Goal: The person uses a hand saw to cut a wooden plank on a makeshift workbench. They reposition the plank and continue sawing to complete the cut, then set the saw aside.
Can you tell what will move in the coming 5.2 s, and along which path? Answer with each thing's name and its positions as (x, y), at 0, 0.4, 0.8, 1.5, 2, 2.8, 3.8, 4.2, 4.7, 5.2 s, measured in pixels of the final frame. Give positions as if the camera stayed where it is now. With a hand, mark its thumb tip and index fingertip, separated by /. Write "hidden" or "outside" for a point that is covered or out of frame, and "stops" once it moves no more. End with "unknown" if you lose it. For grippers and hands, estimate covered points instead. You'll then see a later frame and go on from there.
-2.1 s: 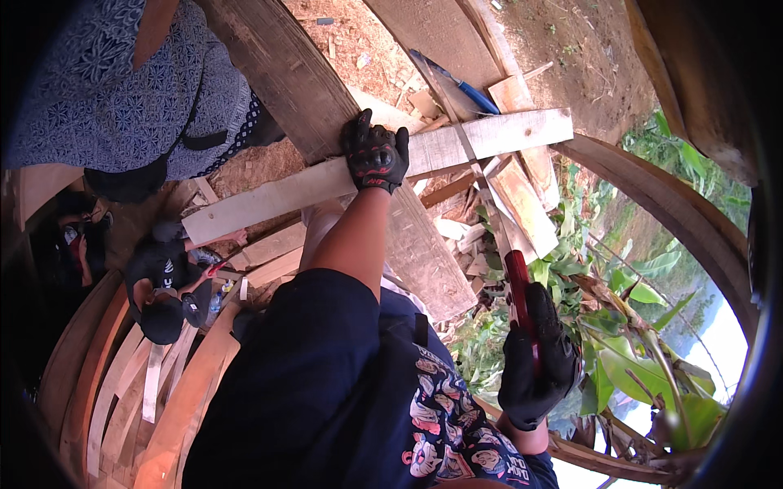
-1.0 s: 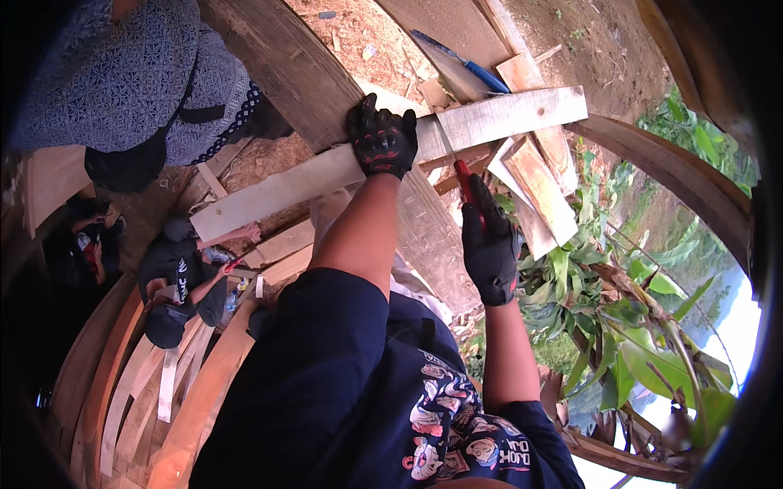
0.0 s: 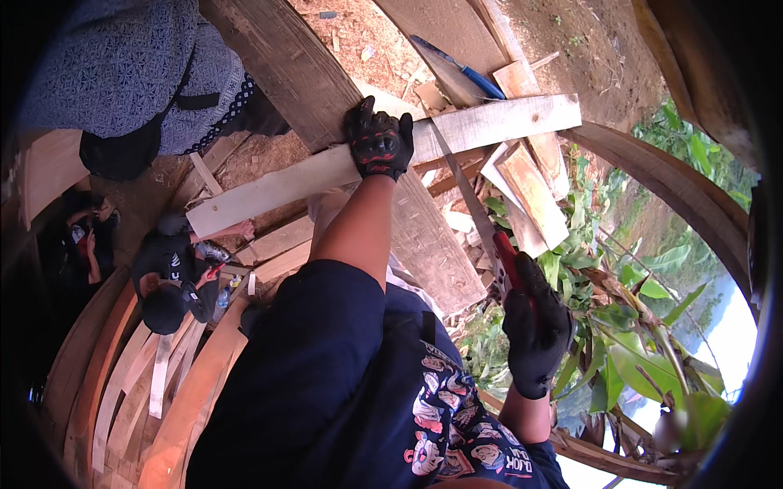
hand saw with red handle: (472, 200) (453, 212) (477, 207) (546, 192) (444, 116) (439, 128) (449, 180) (456, 157) (430, 108) (470, 203)
right hand: (518, 295)/(524, 261) (506, 292)/(511, 256) (509, 295)/(515, 264) (587, 319)/(598, 276) (476, 181)/(484, 157) (465, 199)/(470, 174) (456, 254)/(469, 225) (484, 238)/(490, 205) (441, 170)/(450, 143) (496, 298)/(504, 266)

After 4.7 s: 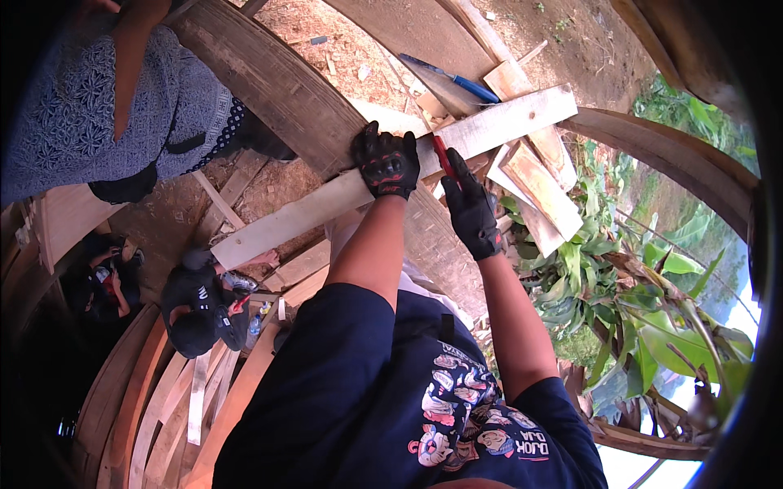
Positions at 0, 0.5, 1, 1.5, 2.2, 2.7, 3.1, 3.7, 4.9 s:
hand saw with red handle: (428, 123) (477, 210) (431, 128) (438, 148) (451, 167) (426, 121) (436, 139) (457, 173) (437, 152)
right hand: (447, 182)/(453, 154) (512, 297)/(518, 266) (459, 155)/(459, 139) (453, 215)/(466, 184) (478, 240)/(484, 202) (445, 177)/(451, 150) (467, 201)/(474, 173) (486, 236)/(490, 205) (453, 218)/(465, 191)

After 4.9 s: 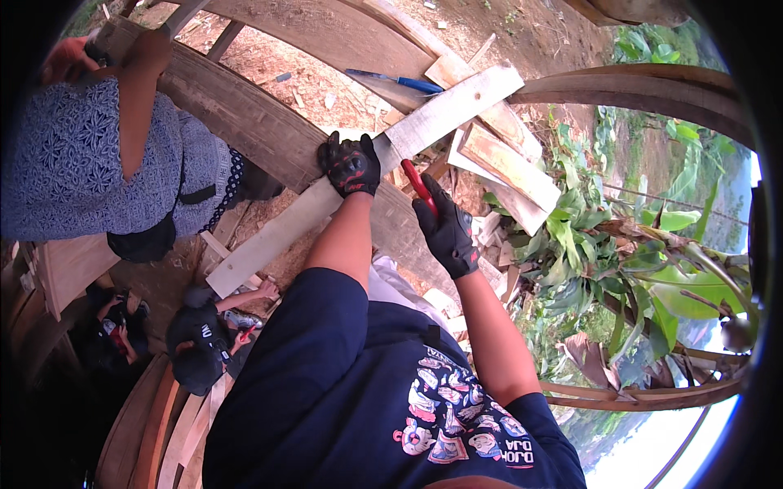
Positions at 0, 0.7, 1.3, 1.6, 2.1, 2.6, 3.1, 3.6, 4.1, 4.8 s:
hand saw with red handle: (393, 147) (396, 146) (414, 164) (401, 148) (388, 134) (385, 132) (379, 125) (396, 145) (390, 140) (412, 180)
long pale wooden plank: (365, 167) (364, 170) (363, 166) (363, 170) (360, 170) (359, 164) (357, 170) (364, 169) (359, 166) (372, 186)
left hand: (366, 136)/(354, 146) (370, 137)/(358, 150) (370, 137)/(357, 149) (368, 139)/(356, 151) (368, 141)/(355, 151) (370, 139)/(358, 151) (368, 142)/(356, 146) (369, 139)/(357, 149) (366, 137)/(355, 148) (387, 184)/(377, 176)
right hand: (419, 204)/(427, 178) (430, 210)/(437, 182) (454, 228)/(462, 195) (439, 193)/(438, 163) (414, 171)/(412, 146) (408, 179)/(411, 152) (381, 133)/(387, 131) (424, 186)/(428, 162) (410, 184)/(412, 154) (445, 237)/(450, 208)

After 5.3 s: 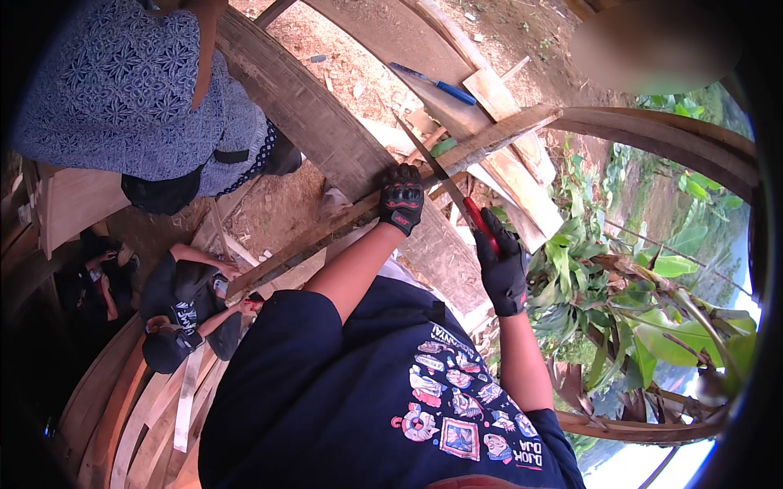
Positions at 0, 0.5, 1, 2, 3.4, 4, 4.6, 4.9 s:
hand saw with red handle: (443, 177) (434, 167) (427, 154) (405, 129) (410, 136) (406, 129) (438, 173) (422, 152)
long pale wooden plank: (395, 196) (395, 191) (394, 188) (380, 171) stops
left hand: (413, 184)/(410, 175) (408, 180)/(408, 174) (407, 175)/(406, 173) (400, 149)/(389, 142) (396, 138)/(389, 142) stops
right hand: (477, 234)/(485, 213) (465, 211)/(468, 188) (451, 187)/(455, 167) (427, 164)/(433, 145) (431, 182)/(435, 161) (439, 173)/(444, 149) (477, 231)/(478, 202) (461, 188)/(455, 166)

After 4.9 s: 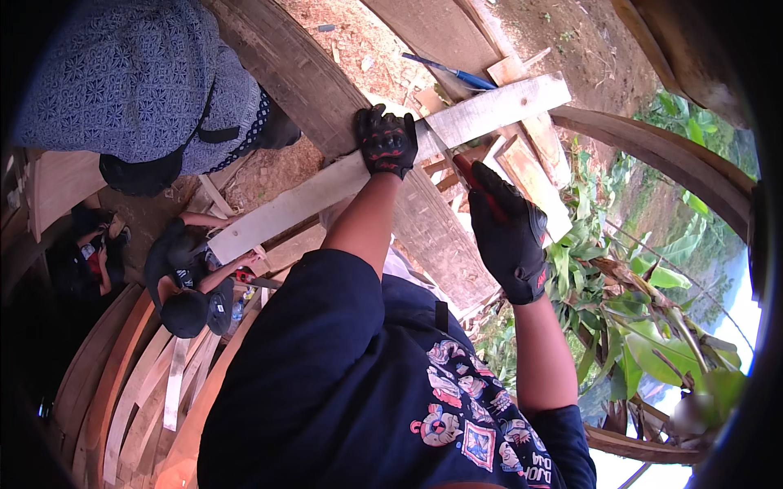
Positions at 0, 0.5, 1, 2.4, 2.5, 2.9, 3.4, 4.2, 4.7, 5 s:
hand saw with red handle: (443, 147) (439, 126) (437, 118) (460, 131) (458, 137) (448, 175) (458, 200) (536, 256) (454, 252) (440, 235)
long pale wooden plank: (389, 154) (391, 154) (389, 150) (400, 145) (403, 143) (388, 149) (408, 140) (382, 146) (378, 147) (373, 151)
left hand: (410, 116)/(395, 123) (409, 118)/(396, 126) (410, 117)/(395, 126) (404, 119)/(390, 125) (404, 120)/(390, 124) (369, 168)/(350, 120) (321, 204)/(307, 189) (316, 183)/(326, 153) (304, 207)/(304, 171) (266, 230)/(278, 199)
right hand: (483, 192)/(478, 167) (467, 160)/(465, 140) (455, 152)/(455, 130) (480, 165)/(481, 142) (481, 165)/(479, 146) (462, 229)/(471, 209) (458, 234)/(468, 214) (532, 279)/(538, 239) (489, 291)/(482, 277) (470, 273)/(471, 275)

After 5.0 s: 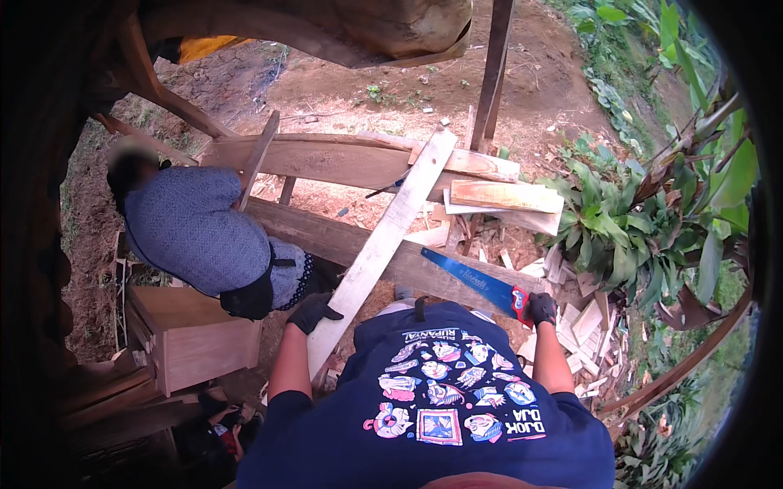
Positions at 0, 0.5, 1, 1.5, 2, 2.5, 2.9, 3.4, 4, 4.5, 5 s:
long pale wooden plank: (378, 248) (380, 271) (393, 263) (444, 256) (460, 207) (504, 202) (506, 240) (505, 296) (510, 302) (504, 303) (510, 309)
left hand: (340, 318)/(342, 301) (315, 312)/(318, 321) (332, 309)/(322, 314) (365, 287)/(365, 302) (382, 259)/(390, 285) (374, 231)/(389, 252) (408, 254)/(398, 250) (476, 276)/(451, 276) (481, 278)/(459, 277) (474, 273)/(456, 272) (448, 257)/(430, 252)
right hand: (528, 295)/(536, 298) (460, 236)/(447, 191) (475, 211)/(476, 179) (525, 221)/(535, 190) (586, 188)/(571, 180) (587, 170)/(582, 162) (587, 218)/(580, 216) (593, 306)/(587, 302) (599, 319)/(582, 310) (577, 320)/(557, 316) (580, 332)/(563, 326)

